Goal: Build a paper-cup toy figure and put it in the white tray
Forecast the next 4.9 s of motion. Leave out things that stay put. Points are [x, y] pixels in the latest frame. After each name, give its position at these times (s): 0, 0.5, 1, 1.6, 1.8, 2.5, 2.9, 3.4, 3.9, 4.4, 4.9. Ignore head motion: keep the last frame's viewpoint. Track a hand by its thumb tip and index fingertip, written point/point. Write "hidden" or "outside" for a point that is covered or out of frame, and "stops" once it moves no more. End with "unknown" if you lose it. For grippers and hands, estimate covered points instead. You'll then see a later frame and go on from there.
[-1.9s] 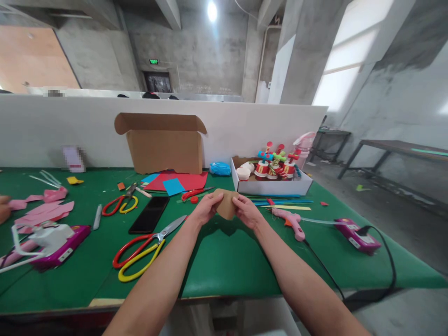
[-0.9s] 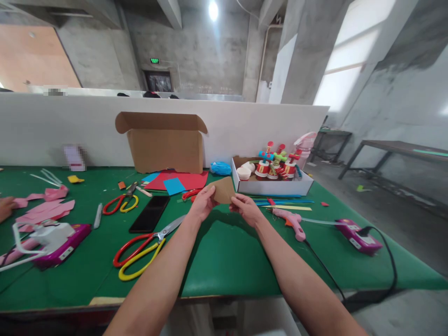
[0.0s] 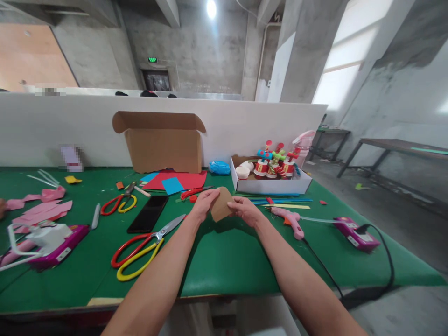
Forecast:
small brown cardboard piece: [221, 204] [230, 202] [223, 198] [221, 199] [224, 210] [228, 197] [229, 198] [228, 198] [225, 199] [226, 199] [208, 181]
left hand: [221, 188]/[223, 193] [229, 200]/[223, 202] [219, 187]/[215, 192] [218, 188]/[214, 193] [226, 196]/[221, 200] [227, 196]/[224, 198] [230, 202]/[229, 203] [228, 202]/[229, 201] [225, 196]/[229, 197] [226, 196]/[230, 198] [209, 178]/[208, 180]
right hand: [227, 202]/[226, 201] [232, 192]/[230, 193] [228, 197]/[227, 197] [227, 200]/[226, 201] [223, 204]/[222, 201] [230, 196]/[228, 194] [233, 193]/[232, 194] [235, 190]/[231, 191] [234, 194]/[226, 195] [234, 195]/[227, 196] [229, 193]/[225, 204]

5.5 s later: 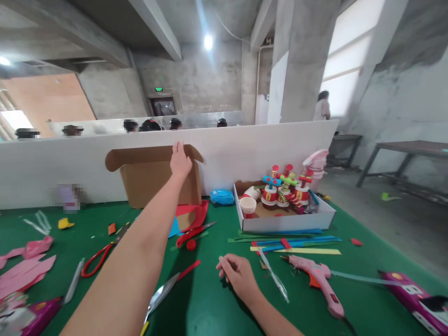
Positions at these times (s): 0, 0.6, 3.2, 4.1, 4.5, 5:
large flat cardboard box sheet: [155, 175] [152, 175] [219, 275] [211, 273] [214, 272] [215, 262]
large red-and-yellow scissors: [155, 302] [155, 302] outside outside outside outside
left hand: [189, 159]/[184, 144] [155, 145]/[159, 141] outside outside outside outside
right hand: [218, 256]/[216, 272] [225, 250]/[223, 263] [265, 277]/[260, 264] [260, 281]/[259, 266] [266, 282]/[264, 261] [270, 294]/[268, 264]

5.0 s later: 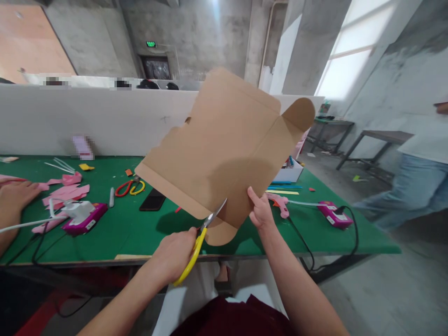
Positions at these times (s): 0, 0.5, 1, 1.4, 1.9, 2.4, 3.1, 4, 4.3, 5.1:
large flat cardboard box sheet: [223, 154] [223, 161] [224, 166] [221, 180] [218, 174] [219, 174] [216, 179] [217, 180] [217, 183] [218, 189]
large red-and-yellow scissors: [202, 235] [193, 242] [203, 237] stops
left hand: [192, 242]/[194, 243] [180, 246]/[182, 247] [193, 245]/[193, 240] [192, 246]/[194, 243] [191, 248]/[194, 242] [191, 246]/[193, 240] [188, 249]/[194, 241] [193, 247]/[194, 240] [195, 249]/[194, 246] [201, 252]/[207, 243]
right hand: [249, 188]/[250, 180] [248, 188]/[249, 182] [250, 189]/[251, 184] [244, 192]/[245, 187] [245, 191]/[246, 187] [246, 191]/[247, 187] [241, 195]/[243, 190] [242, 196]/[243, 191] [240, 198]/[243, 192] [245, 199]/[241, 196]

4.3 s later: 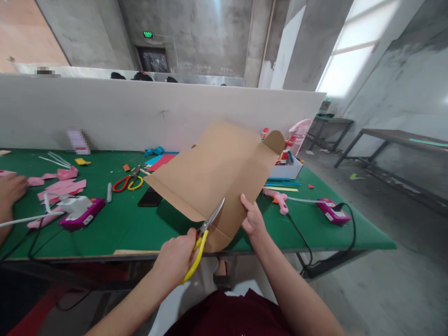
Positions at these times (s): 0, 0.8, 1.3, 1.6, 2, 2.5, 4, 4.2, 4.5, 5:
large flat cardboard box sheet: [217, 179] [218, 185] [216, 190] [214, 192] [214, 192] [215, 195] [214, 204] [214, 205] [218, 201] [222, 190]
large red-and-yellow scissors: [204, 235] [202, 235] [205, 237] [207, 239] [207, 239] [206, 238] [200, 249] [202, 250] [197, 249] [191, 247]
left hand: [195, 244]/[193, 242] [201, 247]/[207, 238] [193, 250]/[199, 240] [201, 252]/[206, 245] [205, 253]/[213, 237] [205, 251]/[208, 238] [194, 260]/[201, 257] [191, 258]/[198, 255] [192, 260]/[200, 258] [178, 257]/[185, 254]
right hand: [240, 194]/[243, 188] [245, 196]/[241, 192] [240, 201]/[240, 195] [242, 203]/[240, 197] [241, 202]/[241, 196] [241, 203]/[241, 198] [248, 197]/[246, 192] [248, 199]/[245, 195] [248, 199]/[247, 194] [255, 192]/[254, 185]

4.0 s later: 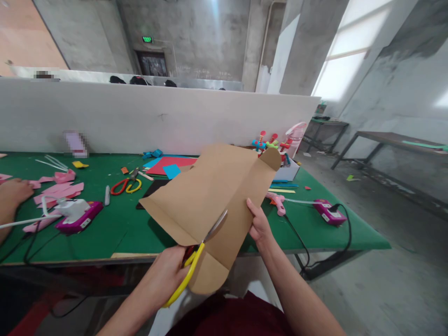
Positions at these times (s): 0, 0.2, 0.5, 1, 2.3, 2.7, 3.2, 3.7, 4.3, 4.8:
large flat cardboard box sheet: [213, 205] [212, 207] [216, 203] [220, 191] [235, 168] [231, 171] [228, 167] [229, 180] [226, 182] [230, 153]
large red-and-yellow scissors: [199, 251] [200, 252] [195, 251] [190, 249] [195, 241] [192, 238] [195, 233] [202, 230] [205, 228] [212, 188]
left hand: [192, 262]/[200, 259] [189, 260]/[196, 257] [190, 262]/[198, 260] [176, 259]/[184, 256] [202, 259]/[197, 256] [199, 258]/[196, 253] [205, 249]/[199, 243] [196, 238]/[197, 241] [195, 237]/[195, 235] [206, 198]/[205, 194]
right hand: [246, 199]/[244, 193] [246, 200]/[243, 197] [246, 201]/[245, 195] [253, 194]/[252, 186] [258, 194]/[258, 186] [254, 193]/[254, 186] [248, 190]/[246, 185] [246, 190]/[243, 187] [242, 192]/[240, 188] [235, 166]/[236, 163]

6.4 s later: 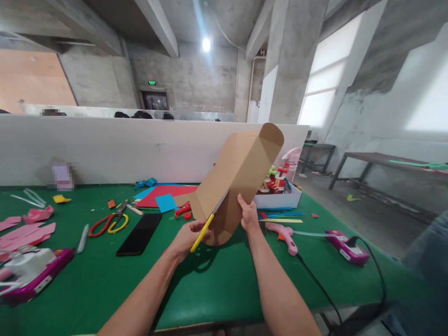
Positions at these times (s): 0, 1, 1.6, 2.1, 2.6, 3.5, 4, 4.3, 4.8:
large flat cardboard box sheet: [234, 179] [216, 186] [208, 183] [204, 176] [204, 176] [203, 181] [203, 185] [207, 190] [203, 181]
large red-and-yellow scissors: [209, 222] [197, 221] [200, 221] [202, 220] [202, 220] [200, 221] [201, 223] stops
left hand: [214, 230]/[213, 226] [201, 227]/[196, 223] [198, 224]/[195, 218] [199, 223]/[198, 219] [200, 223]/[198, 218] [201, 223]/[199, 215] [200, 224]/[200, 218] [201, 226]/[198, 217] [196, 227]/[198, 219]
right hand: [238, 194]/[238, 191] [228, 198]/[227, 197] [226, 198]/[224, 198] [225, 199]/[224, 198] [224, 200]/[223, 199] [224, 201]/[222, 200] [231, 196]/[231, 194] [231, 197]/[231, 195] [228, 198]/[229, 196]

